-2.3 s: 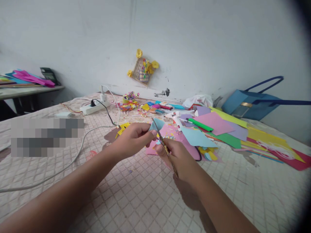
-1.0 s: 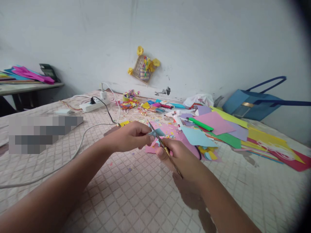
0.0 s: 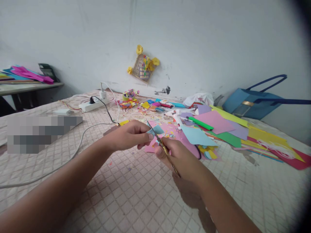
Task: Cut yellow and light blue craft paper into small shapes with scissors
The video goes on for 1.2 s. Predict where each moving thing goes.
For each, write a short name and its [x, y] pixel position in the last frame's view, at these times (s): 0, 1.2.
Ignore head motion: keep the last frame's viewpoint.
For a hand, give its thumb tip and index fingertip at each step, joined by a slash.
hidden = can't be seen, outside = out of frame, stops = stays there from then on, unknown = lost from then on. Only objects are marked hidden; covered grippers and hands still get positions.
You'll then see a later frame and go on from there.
gold-handled scissors: [161, 143] [172, 133]
left hand: [153, 139]/[145, 149] [154, 133]/[150, 143]
right hand: [152, 150]/[159, 154] [160, 136]/[168, 147]

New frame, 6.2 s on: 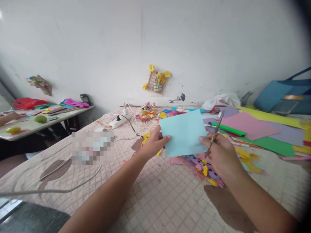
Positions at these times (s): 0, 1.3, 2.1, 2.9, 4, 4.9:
gold-handled scissors: hidden [216, 137] [203, 160] [199, 158] stops
light blue paper sheet: [184, 133] [155, 114] [170, 140] [171, 141] [176, 145] [178, 148]
left hand: [173, 136]/[171, 126] [148, 119]/[148, 116] [157, 129]/[157, 129] [158, 129]/[158, 128] [162, 132]/[159, 135] [164, 133]/[160, 137]

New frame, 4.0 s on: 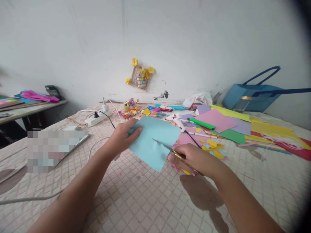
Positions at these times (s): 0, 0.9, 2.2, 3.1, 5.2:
gold-handled scissors: [173, 151] [173, 152] [173, 155] [173, 152] [181, 161]
light blue paper sheet: [154, 141] [155, 143] [158, 146] [156, 139] [158, 148]
left hand: [140, 128]/[137, 132] [142, 130]/[138, 133] [145, 132]/[142, 137] [143, 130]/[139, 134] [142, 131]/[148, 120]
right hand: [168, 159]/[179, 168] [165, 157]/[179, 167] [164, 161]/[180, 167] [166, 160]/[180, 166] [171, 170]/[174, 161]

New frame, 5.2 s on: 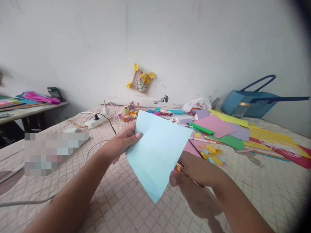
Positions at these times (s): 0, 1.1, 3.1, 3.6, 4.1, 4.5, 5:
gold-handled scissors: [180, 166] [177, 139] [167, 155] [168, 156] [168, 158] [166, 153] [166, 152]
light blue paper sheet: [157, 152] [148, 123] [159, 145] [160, 144] [160, 144] [164, 150] [165, 151]
left hand: [142, 135]/[148, 124] [135, 131]/[133, 111] [148, 138]/[147, 122] [148, 138]/[148, 121] [148, 138]/[149, 121] [153, 143]/[154, 126] [154, 142]/[154, 126]
right hand: [170, 176]/[173, 166] [173, 145]/[172, 146] [162, 157]/[156, 144] unknown

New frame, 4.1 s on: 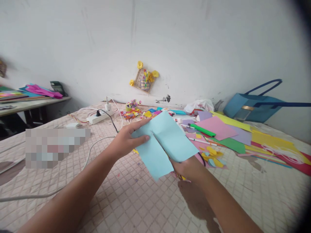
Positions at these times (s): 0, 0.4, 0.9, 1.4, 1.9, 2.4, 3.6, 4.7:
gold-handled scissors: [169, 157] [167, 153] [167, 152] [167, 150] [167, 149] [168, 146] [180, 139] [181, 135]
light blue paper sheet: [161, 143] [165, 149] [166, 150] [166, 150] [167, 155] [128, 151] [128, 156] [128, 156]
light blue paper piece: hidden hidden hidden hidden hidden [158, 132] [151, 127] [151, 140]
left hand: [150, 137]/[151, 119] [155, 142]/[156, 124] [156, 141]/[156, 124] [156, 141]/[157, 125] [158, 147]/[155, 122] [128, 134]/[135, 124] [147, 130]/[146, 115] [148, 137]/[149, 132]
right hand: [162, 156]/[157, 142] [163, 154]/[161, 135] unknown

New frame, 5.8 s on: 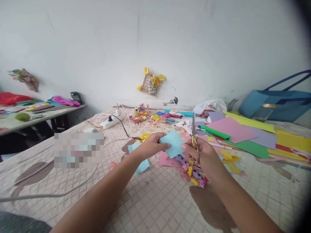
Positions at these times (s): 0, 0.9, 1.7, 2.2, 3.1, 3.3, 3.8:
gold-handled scissors: [193, 137] [200, 135] [196, 136] [194, 137] stops
light blue paper piece: [173, 144] [176, 139] [174, 141] [173, 142] [174, 145] [175, 148] [177, 151]
left hand: [171, 147]/[169, 144] [174, 145]/[171, 146] [173, 140]/[169, 149] [172, 140]/[166, 151] [174, 143]/[168, 154] [175, 147]/[166, 156] [175, 149]/[170, 157]

